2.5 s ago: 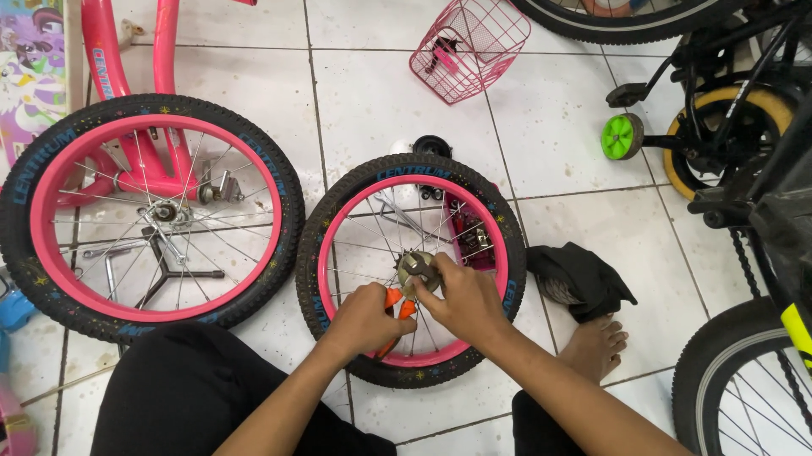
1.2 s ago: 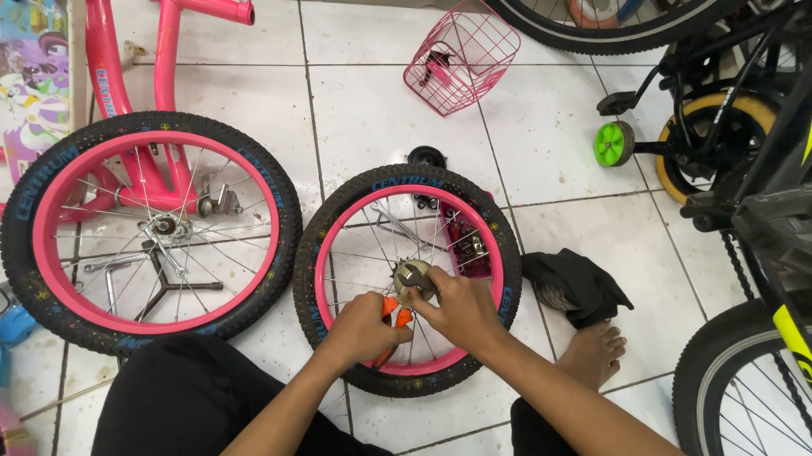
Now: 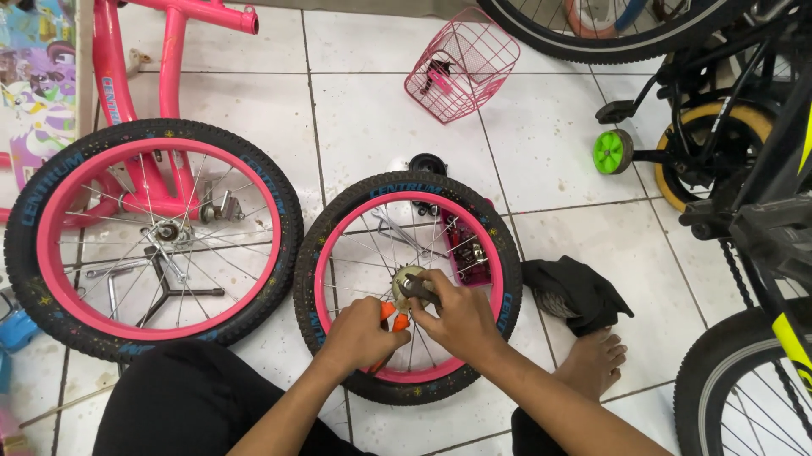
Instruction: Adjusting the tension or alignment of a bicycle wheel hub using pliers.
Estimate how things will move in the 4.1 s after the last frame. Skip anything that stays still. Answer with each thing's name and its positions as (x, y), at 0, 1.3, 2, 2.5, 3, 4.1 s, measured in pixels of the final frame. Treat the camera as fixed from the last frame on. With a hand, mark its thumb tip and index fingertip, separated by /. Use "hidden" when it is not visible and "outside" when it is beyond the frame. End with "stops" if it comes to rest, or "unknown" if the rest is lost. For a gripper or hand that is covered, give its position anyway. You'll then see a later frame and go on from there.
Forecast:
flat dark metal wrench: (422, 291) (425, 286) (423, 286) (426, 282) (434, 278) (424, 287)
right hand: (409, 301)/(419, 285) (407, 297)/(430, 296) (402, 307)/(424, 276) (408, 302)/(428, 277) (408, 300)/(430, 273) (408, 299)/(428, 292)

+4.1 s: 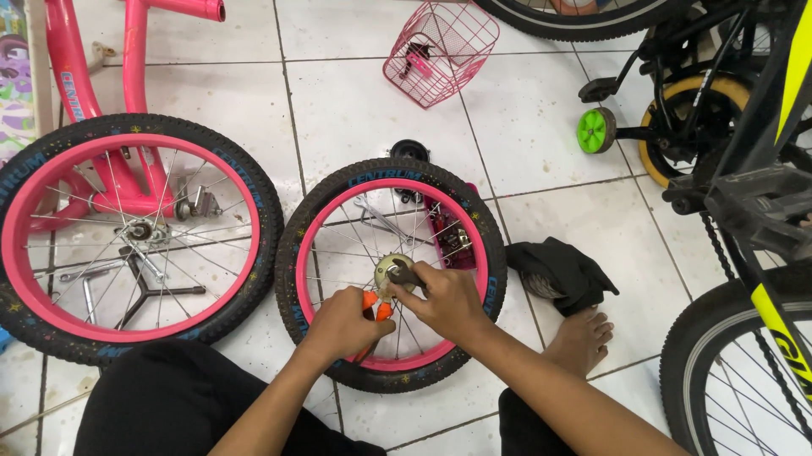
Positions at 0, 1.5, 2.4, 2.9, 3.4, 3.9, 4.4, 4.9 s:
right hand: (393, 289)/(413, 281) (390, 295)/(399, 270) (393, 298)/(409, 275) (395, 289)/(413, 276) (393, 292)/(410, 271) (386, 297)/(410, 273) (388, 292)/(405, 280) (391, 301)/(390, 283)

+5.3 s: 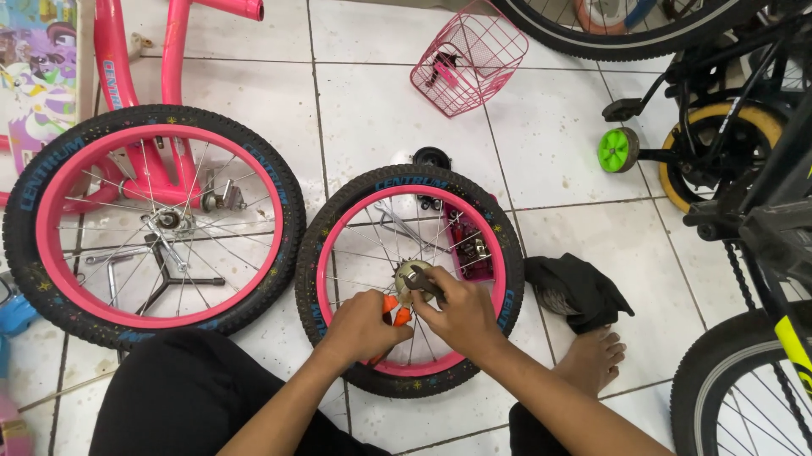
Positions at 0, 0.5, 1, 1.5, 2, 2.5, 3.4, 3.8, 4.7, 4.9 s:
flat dark metal wrench: (428, 285) (428, 287) (427, 292) (429, 282) (429, 284) (426, 292) (451, 249) stops
right hand: (411, 295)/(423, 283) (414, 298)/(425, 287) (405, 305)/(414, 270) (409, 300)/(427, 274) (410, 294)/(423, 283) (407, 305)/(413, 290) (454, 266)/(457, 262) (458, 253)/(468, 247) (415, 297)/(411, 276) (414, 296)/(415, 280)

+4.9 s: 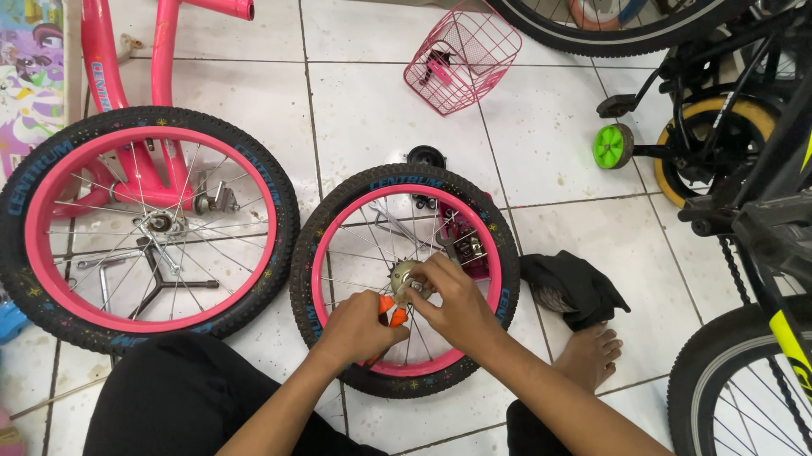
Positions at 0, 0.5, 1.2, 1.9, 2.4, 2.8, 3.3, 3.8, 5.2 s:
orange-handled pliers: (393, 312) (393, 313) (392, 314) (393, 311) (395, 311) (394, 310) (395, 311) (393, 311) (367, 281)
left hand: (399, 334)/(381, 338) (402, 334)/(381, 334) (399, 333)/(380, 335) (402, 334)/(379, 331) (404, 335)/(380, 336) (404, 334)/(379, 330) (403, 334)/(380, 331) (402, 333)/(379, 332) (379, 301)/(367, 300)

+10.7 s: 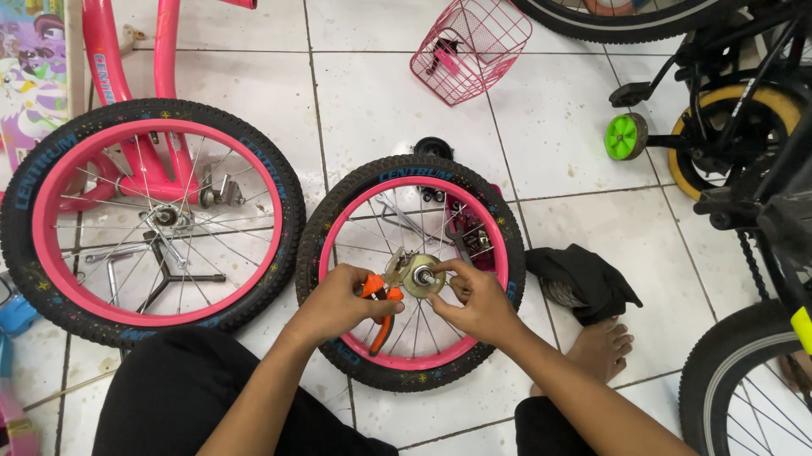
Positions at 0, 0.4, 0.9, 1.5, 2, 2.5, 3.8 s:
orange-handled pliers: (383, 289) (391, 301) (380, 298) (380, 295) (400, 305) (403, 318) (402, 308)
left hand: (393, 312)/(382, 304) (401, 322)/(388, 318) (387, 319)/(376, 317) (388, 315)/(377, 310) (409, 327)/(403, 325) (408, 342)/(398, 336) (412, 331)/(391, 322)
right hand: (432, 301)/(432, 277) (438, 301)/(433, 276) (428, 287)/(434, 276) (427, 286)/(427, 277) (452, 290)/(439, 277) stops

